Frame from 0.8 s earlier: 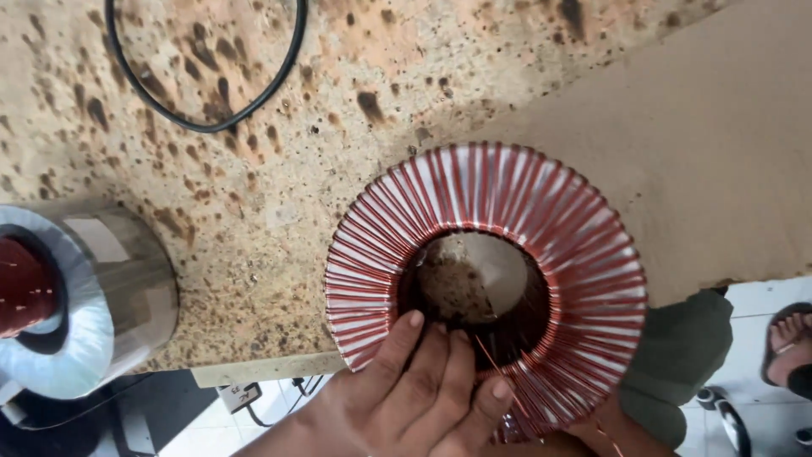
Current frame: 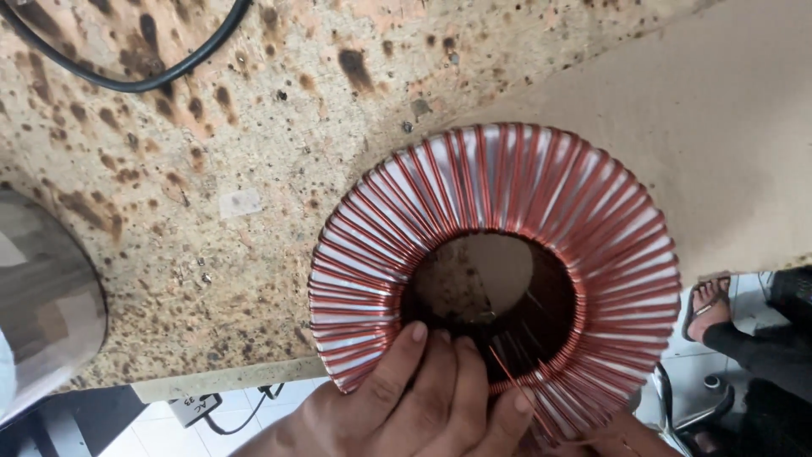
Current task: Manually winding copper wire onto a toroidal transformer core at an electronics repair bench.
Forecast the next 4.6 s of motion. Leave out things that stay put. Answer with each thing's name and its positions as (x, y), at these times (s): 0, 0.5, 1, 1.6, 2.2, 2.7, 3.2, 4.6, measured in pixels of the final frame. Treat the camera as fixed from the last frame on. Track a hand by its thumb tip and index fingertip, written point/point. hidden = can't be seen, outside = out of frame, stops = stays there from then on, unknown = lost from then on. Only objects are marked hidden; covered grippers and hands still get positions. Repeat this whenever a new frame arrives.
copper-wound toroidal transformer core: (495, 289) (502, 317) (524, 340) (562, 373) (549, 373) (529, 348) (510, 329) (526, 350)
loose copper wire lead: hidden hidden (551, 331) (582, 395) (608, 417) (614, 429) outside (620, 410)
left hand: (495, 398)/(519, 392) (506, 417)/(527, 423) (507, 410)/(544, 406) outside/(562, 401) outside/(569, 401) (537, 452)/(562, 392) (488, 407)/(564, 409) (512, 445)/(546, 396)
right hand: (540, 410)/(565, 433) (537, 347)/(570, 381) (551, 341)/(557, 349) (566, 398)/(602, 381) (646, 435)/(586, 417) outside/(615, 444) outside outside/(700, 415)

